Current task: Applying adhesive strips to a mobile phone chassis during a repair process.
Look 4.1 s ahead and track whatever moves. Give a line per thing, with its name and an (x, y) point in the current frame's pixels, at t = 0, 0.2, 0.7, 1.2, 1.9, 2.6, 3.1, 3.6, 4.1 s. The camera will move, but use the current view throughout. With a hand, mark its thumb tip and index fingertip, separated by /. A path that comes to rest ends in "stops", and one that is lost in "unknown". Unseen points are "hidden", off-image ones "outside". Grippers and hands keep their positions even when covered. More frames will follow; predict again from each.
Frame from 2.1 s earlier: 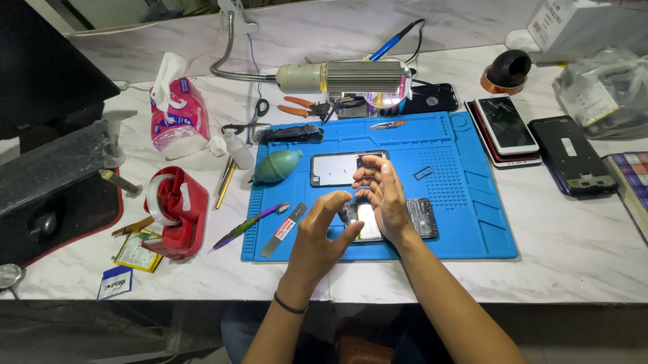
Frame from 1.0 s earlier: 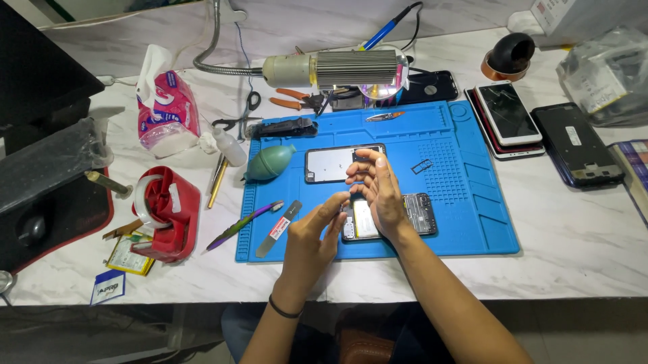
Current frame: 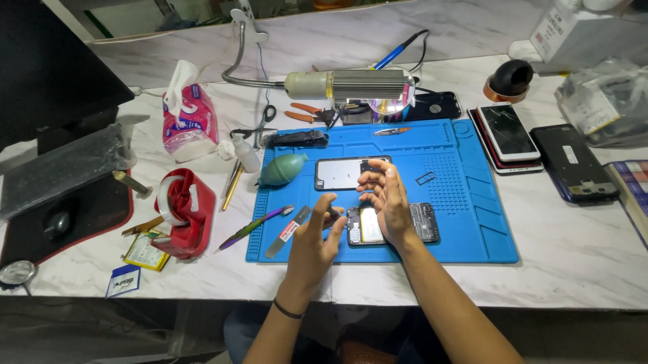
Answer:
precision screwdriver: (330, 215) (309, 199) (342, 193) (341, 186) (301, 183) (329, 185) (327, 177) stops
left hand: (344, 221)/(334, 194) (315, 203)/(300, 180) (336, 195)/(349, 173) (337, 197)/(341, 170) (304, 178)/(299, 169) (325, 183)/(315, 175) (335, 177)/(318, 178) (334, 179)/(326, 179) (331, 181)/(314, 185)
right hand: (392, 168)/(371, 161) (393, 167)/(372, 161) (404, 166)/(389, 157) (406, 167)/(390, 157) (404, 169)/(388, 159) (359, 183)/(349, 192) (381, 172)/(385, 154) (382, 174)/(387, 151) (381, 174)/(374, 163)

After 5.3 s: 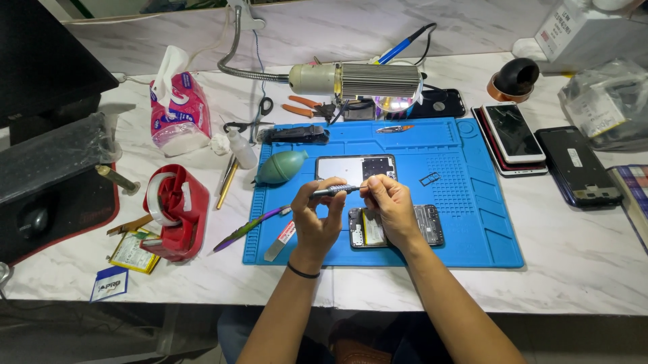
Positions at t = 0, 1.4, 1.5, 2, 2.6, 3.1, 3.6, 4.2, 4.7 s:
precision screwdriver: (336, 190) (330, 188) (332, 188) (351, 213) (354, 214) (352, 216) (356, 211) (364, 221) (359, 210)
left hand: (345, 189)/(317, 178) (335, 193)/(304, 175) (334, 190)/(304, 170) (360, 221)/(353, 196) (363, 223)/(360, 197) (365, 220)/(359, 197) (366, 213)/(365, 194) (378, 229)/(387, 208) (378, 216)/(369, 188)
right hand: (370, 176)/(361, 192) (400, 166)/(366, 157) (406, 165)/(373, 155) stops

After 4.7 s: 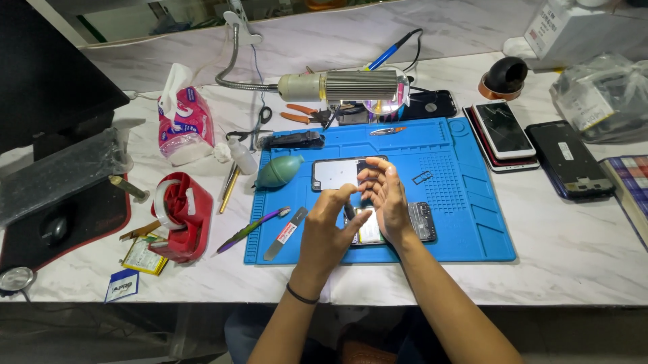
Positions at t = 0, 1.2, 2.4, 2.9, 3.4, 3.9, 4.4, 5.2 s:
precision screwdriver: (348, 208) (358, 217) (350, 213) (346, 210) (292, 162) (321, 167) (321, 171) (320, 173)
left hand: (367, 213)/(357, 187) (364, 224)/(378, 199) (360, 221)/(363, 193) (355, 215)/(353, 194) (299, 166)/(277, 145) (321, 170)/(310, 152) (321, 172)/(309, 153) (321, 174)/(306, 156)
right hand: (393, 167)/(368, 160) (393, 167)/(369, 160) (393, 166)/(369, 160) (392, 167)/(369, 161) (392, 167)/(370, 160) (392, 166)/(370, 159) (392, 166)/(371, 158) (350, 175)/(344, 173)

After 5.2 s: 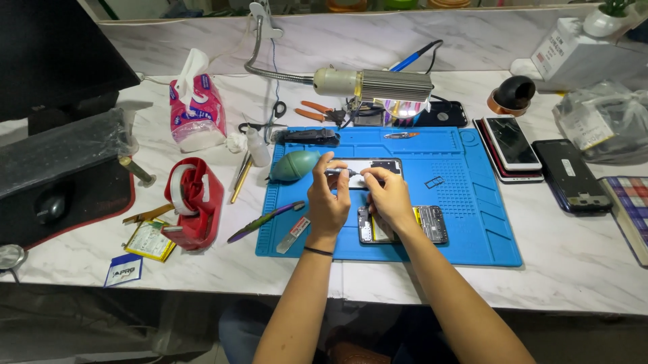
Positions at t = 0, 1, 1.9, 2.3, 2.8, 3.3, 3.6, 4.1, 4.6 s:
precision screwdriver: (341, 172) (332, 172) (339, 175) (340, 178) (345, 180) (337, 178) (344, 180) (341, 180) (352, 199)
left hand: (342, 172)/(329, 153) (334, 172)/(322, 153) (339, 174)/(319, 153) (340, 178)/(316, 159) (347, 180)/(326, 160) (334, 172)/(317, 156) (346, 177)/(324, 157) (347, 176)/(321, 158) (363, 203)/(350, 182)
right hand: (366, 176)/(360, 174) (364, 179)/(362, 177) (371, 175)/(366, 179) (382, 172)/(370, 184) (383, 173)/(373, 189) (375, 176)/(369, 194) (371, 177)/(367, 197) (408, 166)/(379, 170) (410, 166)/(380, 170)

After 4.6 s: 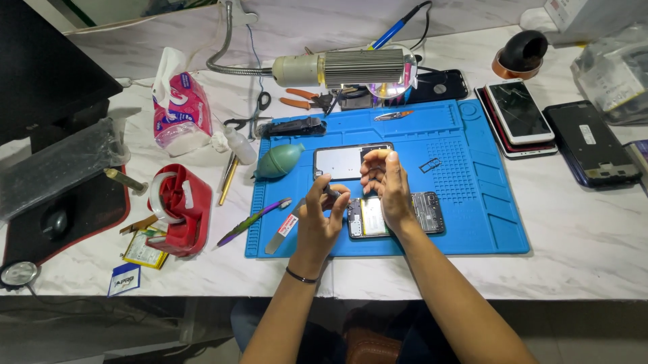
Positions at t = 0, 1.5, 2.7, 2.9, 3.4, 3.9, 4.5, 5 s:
precision screwdriver: (333, 193) (351, 189) (350, 189) (358, 191) (359, 192) (354, 190) stops
left hand: (346, 196)/(329, 176) (370, 195)/(353, 166) (368, 191)/(351, 168) (361, 195)/(371, 175) (371, 198)/(375, 175) (373, 195)/(365, 166) (367, 187)/(352, 165) (365, 188)/(353, 167)

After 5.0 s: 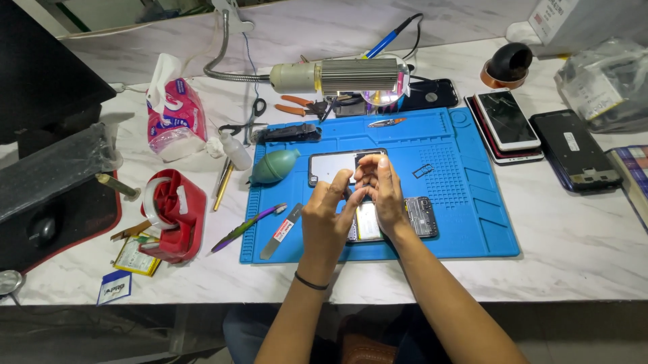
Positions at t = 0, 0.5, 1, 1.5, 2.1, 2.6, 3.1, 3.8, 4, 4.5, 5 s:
precision screwdriver: (347, 191) (360, 194) (354, 190) (287, 168) (324, 172) (327, 172) (313, 172) (307, 174) (308, 174) (304, 184) (314, 185)
left hand: (360, 193)/(348, 173) (367, 198)/(372, 173) (360, 194)/(358, 172) (298, 165)/(274, 155) (333, 172)/(324, 165) (336, 171)/(327, 163) (318, 169)/(300, 163) (310, 171)/(293, 166) (309, 171)/(293, 167) (305, 181)/(284, 179) (315, 183)/(291, 178)
right hand: (386, 159)/(360, 161) (386, 159)/(361, 161) (386, 159)/(361, 162) (385, 159)/(361, 162) (387, 158)/(365, 159) (387, 157)/(366, 159) (352, 179)/(350, 162) (349, 168)/(344, 167) (348, 168)/(344, 165) (358, 170)/(347, 177) (356, 168)/(349, 190)

